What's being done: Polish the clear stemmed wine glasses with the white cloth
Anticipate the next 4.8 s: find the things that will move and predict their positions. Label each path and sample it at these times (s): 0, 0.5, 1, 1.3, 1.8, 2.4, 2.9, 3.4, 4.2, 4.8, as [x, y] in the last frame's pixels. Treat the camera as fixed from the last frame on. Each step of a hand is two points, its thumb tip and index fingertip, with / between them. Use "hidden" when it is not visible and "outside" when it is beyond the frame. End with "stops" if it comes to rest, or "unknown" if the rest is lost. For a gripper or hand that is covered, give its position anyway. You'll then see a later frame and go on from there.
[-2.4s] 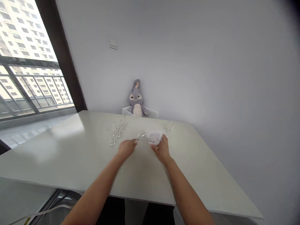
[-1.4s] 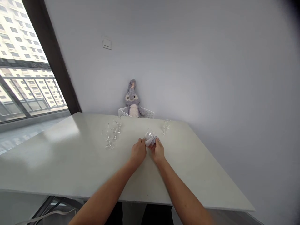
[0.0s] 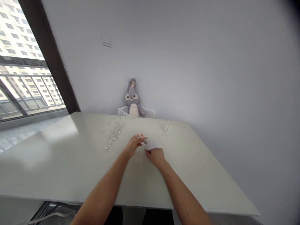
white cloth: [151, 146] [141, 162] [145, 151] [148, 145] [145, 150] [168, 141] [177, 139] [172, 140] [158, 144] [156, 145]
clear stemmed wine glass: [142, 139] [139, 143] [141, 136] [139, 135] [110, 147] [104, 148] stops
clear stemmed wine glass: [167, 128] [167, 128] [167, 128] [167, 128] [167, 128] [167, 128] [167, 127] [157, 129] [116, 134] [117, 135]
left hand: [142, 137]/[144, 135] [130, 144]/[142, 137] [145, 138]/[140, 131] [143, 138]/[137, 130] [118, 147]/[109, 140] [110, 156]/[94, 149] [168, 132]/[161, 127] [161, 131]/[157, 128] [123, 137]/[119, 136] [117, 150]/[117, 148]
right hand: [147, 149]/[146, 148] [144, 154]/[141, 156] unknown

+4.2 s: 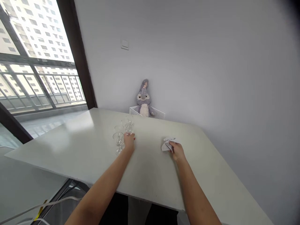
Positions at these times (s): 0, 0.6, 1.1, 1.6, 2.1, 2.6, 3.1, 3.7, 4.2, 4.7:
white cloth: [167, 144] [166, 145] [141, 156] [150, 132] [192, 136] [175, 140] [159, 182] [187, 152] [176, 150] hidden
clear stemmed wine glass: [128, 130] [129, 131] [129, 131] [129, 131] [129, 131] [129, 131] [129, 131] [129, 135] [143, 133] [152, 131]
left hand: [134, 134]/[130, 133] [129, 145]/[128, 143] [126, 164]/[126, 159] [127, 167]/[127, 164] [127, 168]/[128, 165] [127, 171]/[126, 163] [126, 169]/[126, 163] [125, 138]/[130, 136] [139, 130]/[141, 133] [149, 131]/[149, 130]
right hand: [169, 142]/[169, 142] [168, 142]/[168, 142] [152, 152]/[147, 150] [141, 133]/[147, 130] [183, 135]/[185, 132] [169, 143]/[171, 138] [157, 200]/[153, 176] [179, 149]/[182, 145] [172, 143]/[170, 143] unknown

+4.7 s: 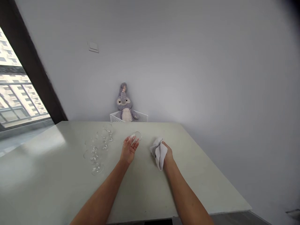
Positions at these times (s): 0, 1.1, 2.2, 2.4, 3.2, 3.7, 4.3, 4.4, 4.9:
white cloth: hidden [143, 161] [140, 159] [136, 162] [144, 161] [152, 142] [159, 153] [161, 151] [148, 157]
clear stemmed wine glass: [135, 138] [141, 142] [139, 144] [139, 146] [142, 147] [137, 139] [151, 151] [152, 145] [148, 142]
left hand: [131, 139]/[131, 138] [142, 147]/[141, 138] [139, 146]/[141, 138] [137, 143]/[141, 140] [139, 149]/[142, 145] [132, 145]/[133, 143] [145, 153]/[147, 150] [144, 151]/[146, 147] [143, 152]/[147, 151]

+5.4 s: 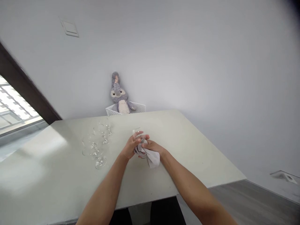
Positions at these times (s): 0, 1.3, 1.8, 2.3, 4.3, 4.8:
white cloth: [150, 156] [146, 134] [148, 145] [148, 153] [147, 160] [146, 154]
clear stemmed wine glass: [139, 137] [132, 136] [135, 137] [142, 142] [165, 117] [165, 117]
left hand: [141, 138]/[142, 132] [137, 135]/[130, 133] [144, 140]/[134, 133] [147, 143]/[140, 135] [141, 138]/[140, 134] [90, 165]/[93, 164]
right hand: [142, 144]/[139, 147] [145, 138]/[142, 132] [144, 136]/[143, 138] [141, 140]/[139, 143] [157, 125]/[157, 129] [143, 142]/[144, 143]

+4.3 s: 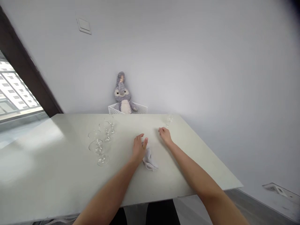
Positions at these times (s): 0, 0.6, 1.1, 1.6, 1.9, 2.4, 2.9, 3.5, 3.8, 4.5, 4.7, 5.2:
white cloth: [150, 161] [148, 154] [155, 154] [161, 145] [151, 150] [148, 149] [146, 146] [145, 146] [144, 144] [150, 143] [151, 139] [147, 135]
clear stemmed wine glass: [98, 151] [98, 152] [100, 148] [139, 133] [139, 136] [143, 137] [142, 136] [142, 137] [142, 139] [146, 142] [144, 139] [142, 137]
left hand: [145, 138]/[144, 135] [95, 160]/[98, 159] [97, 152]/[103, 151] [139, 131]/[138, 131] [139, 134]/[139, 133] [145, 139]/[145, 134] [144, 138]/[146, 132] [144, 139]/[145, 133] [140, 135]/[143, 135] [142, 144]/[142, 141] [140, 142]/[141, 140] [139, 141]/[138, 143]
right hand: [161, 128]/[160, 131] [146, 143]/[146, 144] [155, 137]/[153, 142] [167, 130]/[161, 132] [147, 140]/[144, 136] [148, 141]/[146, 141] [149, 138]/[146, 141] [150, 137]/[146, 141] [142, 147]/[143, 146] [152, 147]/[149, 145] [155, 142]/[151, 141] [145, 144]/[142, 138]

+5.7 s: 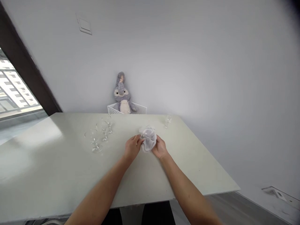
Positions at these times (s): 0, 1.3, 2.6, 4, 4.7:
white cloth: [149, 139] [143, 143] [145, 144] [138, 157] [140, 156]
clear stemmed wine glass: [145, 136] [136, 136] [136, 138] [169, 126] [169, 127]
left hand: [142, 140]/[142, 138] [140, 136]/[136, 131] [143, 140]/[132, 131] [145, 144]/[142, 134] [134, 137]/[134, 133]
right hand: [154, 133]/[150, 135] [142, 149]/[142, 148] [142, 141]/[142, 143] [170, 128]/[169, 130] [138, 146]/[142, 147]

